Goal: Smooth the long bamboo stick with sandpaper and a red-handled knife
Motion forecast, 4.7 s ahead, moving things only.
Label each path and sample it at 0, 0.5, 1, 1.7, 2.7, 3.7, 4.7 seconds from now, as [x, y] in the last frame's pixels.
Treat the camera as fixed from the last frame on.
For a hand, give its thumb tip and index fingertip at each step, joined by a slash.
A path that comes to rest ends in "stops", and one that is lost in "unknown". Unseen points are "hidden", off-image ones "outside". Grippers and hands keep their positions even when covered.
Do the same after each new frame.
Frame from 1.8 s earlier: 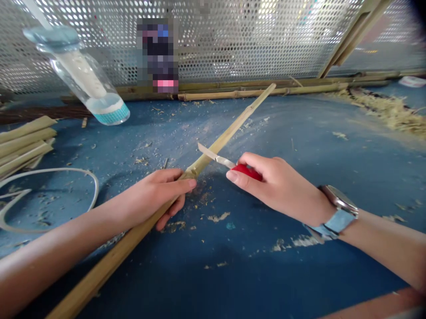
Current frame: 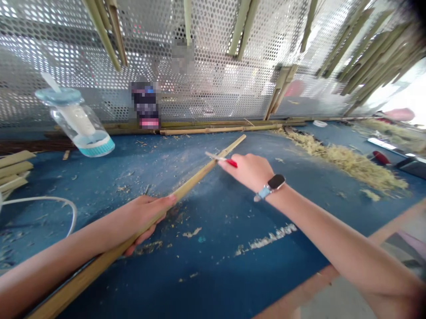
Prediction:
long bamboo stick: [174, 197] [171, 203] [169, 198] [169, 199] [169, 200] [170, 198] [167, 203]
red-handled knife: [226, 160] [212, 178] [209, 180] [201, 199] [197, 200] [204, 195] [214, 175]
left hand: [179, 192]/[156, 222] [170, 188]/[166, 225] [169, 200]/[170, 213] [175, 204]/[167, 216] [179, 206]/[166, 222] [180, 201]/[169, 221] [179, 209]/[156, 226]
right hand: [217, 164]/[233, 174] [210, 174]/[227, 182] [199, 190]/[219, 196] [193, 204]/[218, 208] [191, 207]/[215, 205] [198, 198]/[221, 198] [209, 176]/[228, 184]

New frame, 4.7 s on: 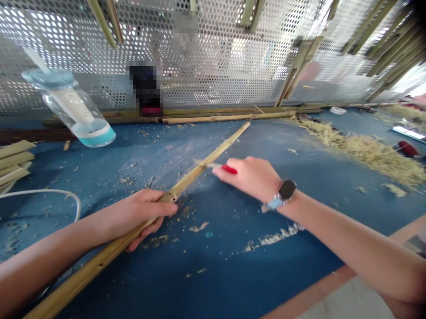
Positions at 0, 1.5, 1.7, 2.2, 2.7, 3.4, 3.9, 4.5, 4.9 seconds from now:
long bamboo stick: [171, 196] [170, 189] [172, 188] [172, 187] [177, 184] [172, 187] stops
red-handled knife: [221, 167] [220, 165] [204, 191] [201, 200] [207, 194] [210, 195] [210, 196] [212, 188] [210, 187]
left hand: [184, 203]/[160, 220] [176, 192]/[174, 207] [177, 192]/[172, 209] [185, 185]/[170, 206] [186, 183]/[176, 203] [190, 186]/[171, 203] [187, 189]/[171, 203] [188, 185]/[172, 203] [177, 198]/[164, 205]
right hand: [216, 168]/[235, 176] [214, 168]/[233, 177] [194, 199]/[217, 202] [194, 201]/[218, 214] [199, 201]/[220, 202] [202, 199]/[230, 208] [203, 200]/[227, 204] [205, 194]/[230, 194] [200, 192]/[231, 202]

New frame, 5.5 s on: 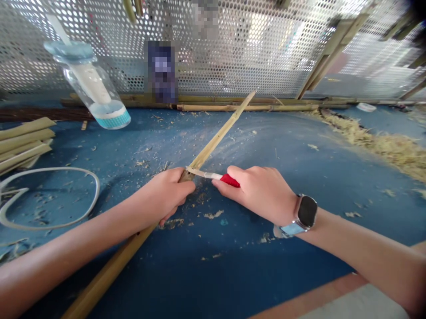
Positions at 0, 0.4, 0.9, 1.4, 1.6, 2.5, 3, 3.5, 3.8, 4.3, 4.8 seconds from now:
red-handled knife: [220, 178] [230, 163] [221, 179] [231, 160] [234, 158] [224, 179] [239, 152] [230, 163] [222, 174] [235, 153] [223, 168]
left hand: [189, 187]/[185, 189] [186, 186]/[182, 188] [187, 187]/[183, 191] [188, 186]/[183, 190] [189, 188]/[182, 191] [191, 192]/[183, 194] [192, 188]/[183, 195] stops
right hand: [212, 183]/[236, 188] [225, 164]/[248, 176] [217, 173]/[240, 181] [220, 170]/[243, 179] [223, 166]/[245, 176] [225, 167]/[247, 176] [228, 163]/[249, 173] [224, 165]/[246, 175] [221, 168]/[245, 177] [227, 158]/[249, 167] [218, 170]/[238, 179]

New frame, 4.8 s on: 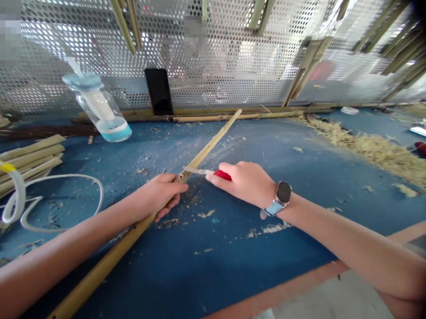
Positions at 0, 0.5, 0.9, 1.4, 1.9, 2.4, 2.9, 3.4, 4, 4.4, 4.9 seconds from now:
red-handled knife: [214, 173] [217, 170] [209, 184] [207, 186] [211, 182] [208, 186] [211, 184] [209, 183] [208, 185] [232, 156] [253, 141]
left hand: [187, 187]/[175, 199] [189, 175]/[187, 189] [188, 185]/[179, 195] [191, 183]/[181, 193] [195, 181]/[184, 191] [194, 179]/[179, 195] [196, 184]/[184, 190] [195, 176]/[182, 194] [196, 182]/[181, 198] [190, 178]/[186, 191] [191, 181]/[185, 196]
right hand: [208, 175]/[228, 182] [210, 172]/[229, 180] [201, 185]/[223, 191] [198, 192]/[217, 189] [202, 187]/[220, 186] [199, 190]/[218, 188] [202, 188]/[222, 189] [200, 190]/[220, 188] [199, 193]/[219, 191] [225, 158]/[240, 167] [244, 139]/[255, 155]

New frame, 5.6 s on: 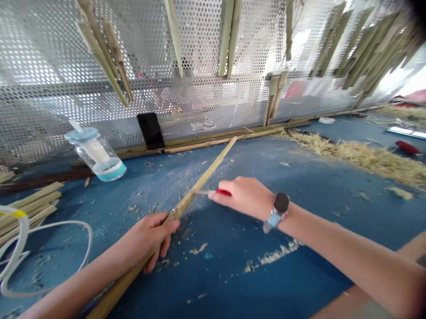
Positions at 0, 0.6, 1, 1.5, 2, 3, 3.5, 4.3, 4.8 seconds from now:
long bamboo stick: [174, 214] [177, 217] [177, 218] [179, 218] [179, 220] [166, 209] [169, 214] [164, 210] [163, 210]
red-handled knife: [216, 192] [233, 169] [239, 164] [226, 173] [221, 178] [201, 203] [218, 178] [224, 171] [215, 182]
left hand: [183, 218]/[173, 233] [185, 225]/[170, 236] [185, 225]/[171, 237] [186, 227]/[174, 237] [185, 226]/[171, 238] [161, 205]/[164, 230] [174, 221]/[164, 231] [171, 215]/[157, 235] [168, 206]/[164, 232]
right hand: [213, 188]/[232, 195] [223, 173]/[241, 181] [228, 170]/[246, 177] [219, 178]/[236, 184] [221, 175]/[242, 182] [196, 206]/[215, 206] [211, 187]/[228, 193] [218, 174]/[234, 182] [209, 185]/[231, 192]

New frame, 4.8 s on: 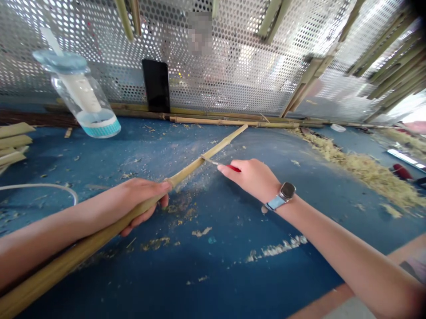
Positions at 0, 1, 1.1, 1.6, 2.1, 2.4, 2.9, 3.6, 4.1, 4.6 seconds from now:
long bamboo stick: [166, 184] [172, 191] [172, 191] [171, 191] [171, 191] [172, 191] [174, 198] [176, 199] [175, 196] [175, 195]
red-handled knife: [226, 166] [219, 182] [218, 183] [241, 160] [233, 167] [247, 153] [229, 172] [240, 159] [227, 175] [220, 188]
left hand: [173, 181]/[164, 209] [179, 196]/[162, 219] [178, 196]/[160, 220] [175, 195]/[161, 218] [177, 195]/[165, 219] [178, 196]/[164, 218] [177, 203]/[156, 222] [177, 205]/[164, 222] [180, 193]/[165, 222] [177, 202]/[163, 213]
right hand: [219, 167]/[241, 179] [214, 182]/[237, 191] [214, 182]/[237, 191] [229, 163]/[249, 177] [227, 164]/[247, 179] [236, 156]/[255, 170] [225, 169]/[247, 180] [230, 160]/[251, 175] [221, 173]/[245, 186] [213, 186]/[240, 196]

